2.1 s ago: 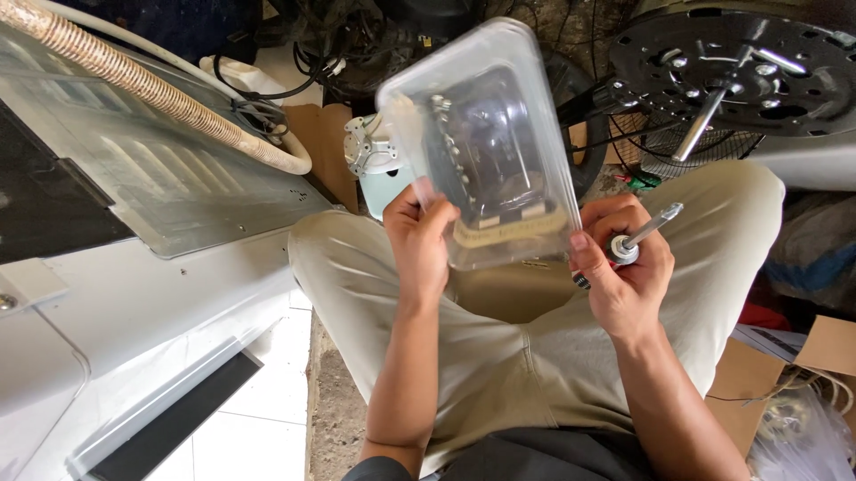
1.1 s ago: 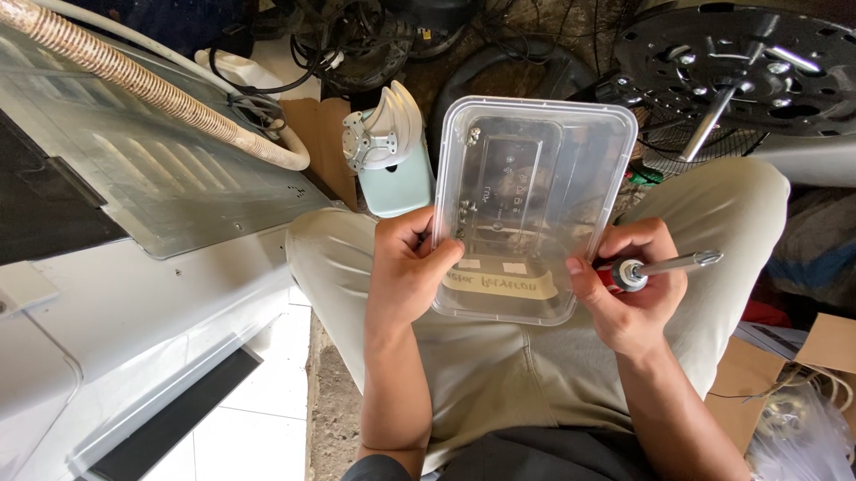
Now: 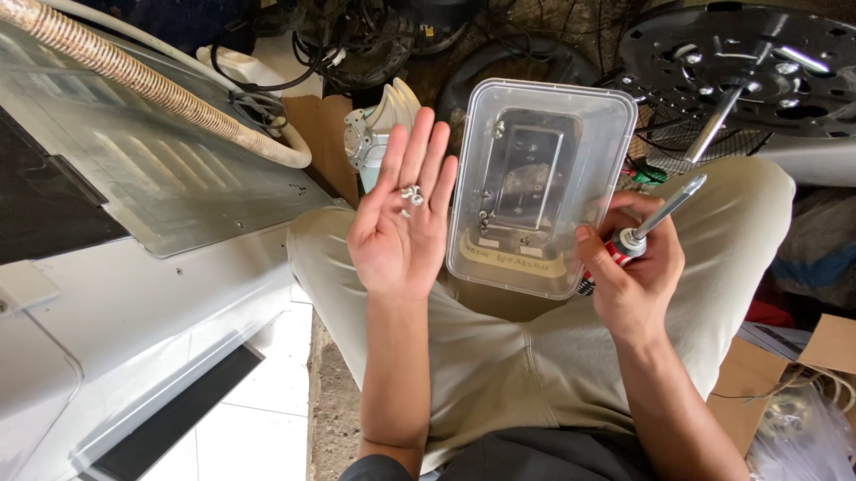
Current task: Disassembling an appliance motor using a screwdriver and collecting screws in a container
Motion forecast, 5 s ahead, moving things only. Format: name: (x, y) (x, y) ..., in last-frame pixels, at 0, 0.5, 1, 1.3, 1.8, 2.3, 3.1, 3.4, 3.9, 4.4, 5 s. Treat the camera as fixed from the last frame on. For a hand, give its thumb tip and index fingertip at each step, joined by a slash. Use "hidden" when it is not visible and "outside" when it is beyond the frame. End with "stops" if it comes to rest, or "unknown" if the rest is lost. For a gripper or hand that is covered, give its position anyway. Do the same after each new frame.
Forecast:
red flag-pattern screwdriver: (629, 242) (627, 241) (619, 244) (617, 245) stops
bunch of small silver screws: (411, 198) (425, 219) (459, 227) (465, 220) (469, 238) (469, 234) (466, 236) stops
left hand: (386, 180)/(402, 127) (425, 214)/(407, 140) (461, 233)/(463, 156) (480, 228)/(469, 155) (470, 218)/(473, 159) (482, 235)/(472, 162) (472, 244)/(471, 168) (439, 223)/(468, 165) (459, 226)/(464, 167) (458, 239)/(462, 172) (479, 235)/(461, 173)

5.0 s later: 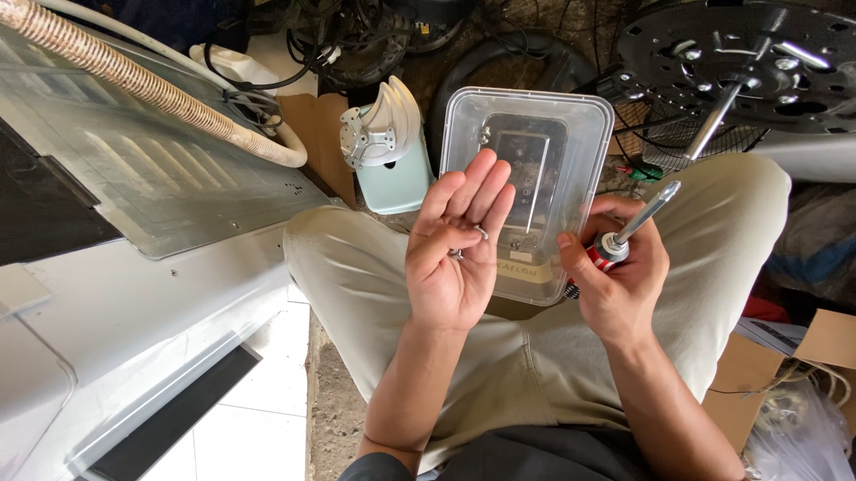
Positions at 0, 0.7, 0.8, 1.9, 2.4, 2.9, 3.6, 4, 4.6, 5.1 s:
clear plastic container: (526, 192) (520, 193) (521, 193) (515, 196) (514, 203) (504, 203) (482, 190) (383, 125) (395, 176) (407, 179)
red flag-pattern screwdriver: (611, 247) (607, 245) (607, 245) (603, 246) (606, 245) (596, 235) (578, 222) (548, 196) stops
left hand: (478, 236)/(459, 175) (457, 241)/(454, 178) (463, 241)/(456, 178) (367, 185)/(375, 164) (458, 192)/(434, 226) (452, 207)/(416, 243) (435, 196)/(415, 235) (365, 143)/(373, 163) (399, 193)/(406, 198) (407, 203)/(418, 210)
right hand: (561, 232)/(586, 216) (559, 236)/(584, 211) (560, 236)/(584, 211) (558, 238)/(581, 211) (561, 238)/(585, 213) (553, 234)/(568, 215) (537, 224)/(551, 209) (527, 196)/(529, 196) stops

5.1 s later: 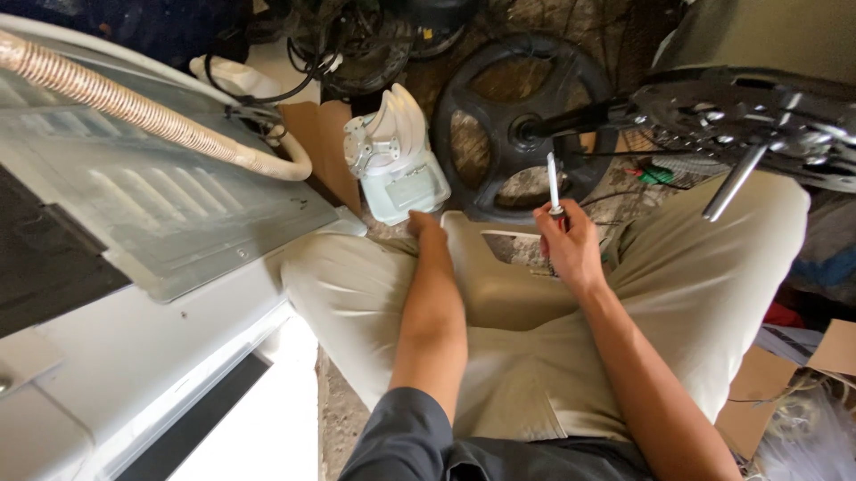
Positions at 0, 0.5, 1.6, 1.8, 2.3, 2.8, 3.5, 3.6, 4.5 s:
red flag-pattern screwdriver: (556, 214) (574, 218) (602, 218) (604, 215) (622, 224) (644, 231) (642, 238) (642, 238) (578, 257)
bunch of small silver screws: hidden (477, 150) (558, 204) (557, 205) (563, 221) hidden hidden hidden hidden
single silver screw: hidden hidden hidden hidden hidden hidden (606, 211) (611, 216) (543, 177)
left hand: (414, 212)/(425, 218) (465, 129)/(483, 122) (564, 182)/(591, 172) (569, 183)/(591, 172) (584, 191)/(596, 184) (588, 196)/(600, 191) (595, 205)/(610, 197) (579, 190)/(592, 180) (535, 183)/(556, 171)
right hand: (537, 213)/(538, 219) (551, 215)/(548, 223) (583, 218)/(585, 212) (584, 216)/(588, 209) (601, 213)/(605, 208) (609, 215)/(615, 210) (610, 225)/(620, 216) (606, 229)/(617, 216) (569, 267)/(559, 237)

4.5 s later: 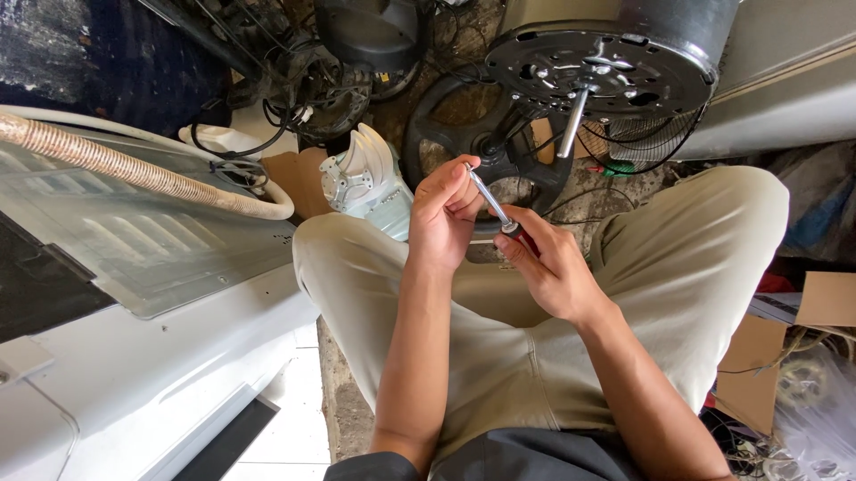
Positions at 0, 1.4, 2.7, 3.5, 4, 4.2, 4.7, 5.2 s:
red flag-pattern screwdriver: (511, 228) (508, 226) (492, 246) (500, 257) (517, 234) stops
left hand: (462, 170)/(477, 157) (462, 162)/(478, 151) (457, 164)/(475, 143) (429, 154)/(453, 139) (462, 161)/(482, 160) (473, 165)/(491, 153) (462, 158)/(473, 147) (462, 158)/(475, 143)
right hand: (504, 239)/(491, 214) (500, 234)/(496, 210) (489, 263)/(489, 244) (502, 276)/(500, 255) (513, 253)/(515, 233) stops

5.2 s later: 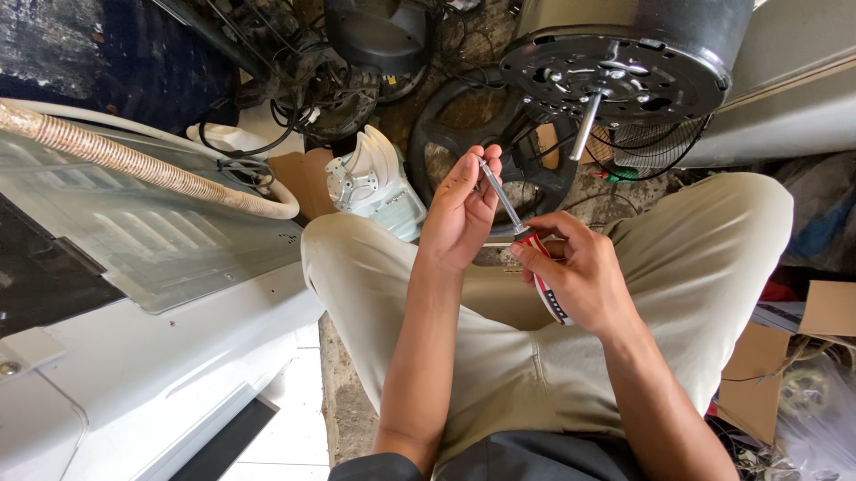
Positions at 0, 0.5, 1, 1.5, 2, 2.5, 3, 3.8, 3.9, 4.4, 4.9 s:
red flag-pattern screwdriver: (524, 234) (517, 234) (514, 242) (576, 249) (587, 232) (587, 224) (582, 223) (579, 222) (582, 223) (589, 221) (584, 216)
single silver screw: (480, 160) (478, 161) (483, 155) (596, 107) (625, 81) (638, 73) (637, 66) (639, 62) (641, 62) (643, 58) (638, 54)
left hand: (469, 161)/(482, 147) (467, 162)/(480, 149) (462, 151)/(486, 145) (539, 109)/(552, 161) (605, 83)/(639, 98) (621, 90)/(646, 99) (619, 85)/(641, 97) (618, 75)/(648, 91) (620, 81)/(644, 95) (620, 96)/(643, 116) (625, 103)/(636, 133)
right hand: (520, 251)/(521, 233) (517, 248)/(514, 236) (509, 254)/(502, 233) (577, 269)/(559, 231) (586, 256)/(572, 219) (583, 249)/(575, 210) (582, 247)/(567, 207) (598, 245)/(558, 221) (578, 265)/(558, 220) (614, 246)/(547, 223) (602, 244)/(552, 216)

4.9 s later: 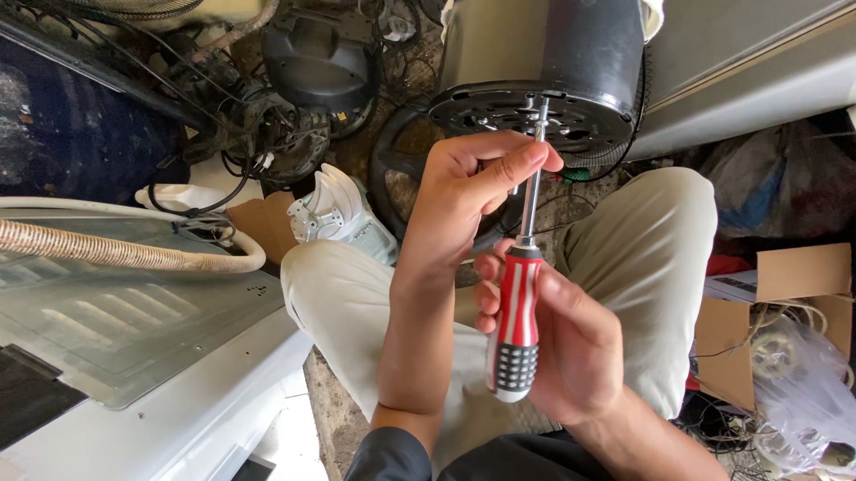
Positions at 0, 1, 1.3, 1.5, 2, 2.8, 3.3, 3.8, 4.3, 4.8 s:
left hand: (540, 146)/(556, 168) (529, 156)/(553, 172) (542, 152)/(550, 165) (540, 153)/(565, 175) (543, 155)/(556, 169) (545, 166)/(543, 194) (538, 160)/(542, 192) (551, 173)/(538, 212) (552, 177)/(542, 214) (543, 170)/(543, 213)
right hand: (543, 276)/(497, 252) (524, 284)/(480, 262) (525, 305)/(500, 259) (531, 290)/(486, 276) (524, 288)/(472, 272) (523, 305)/(501, 272) (528, 303)/(498, 278) (517, 307)/(493, 278) (546, 298)/(496, 265) (545, 280)/(488, 276)

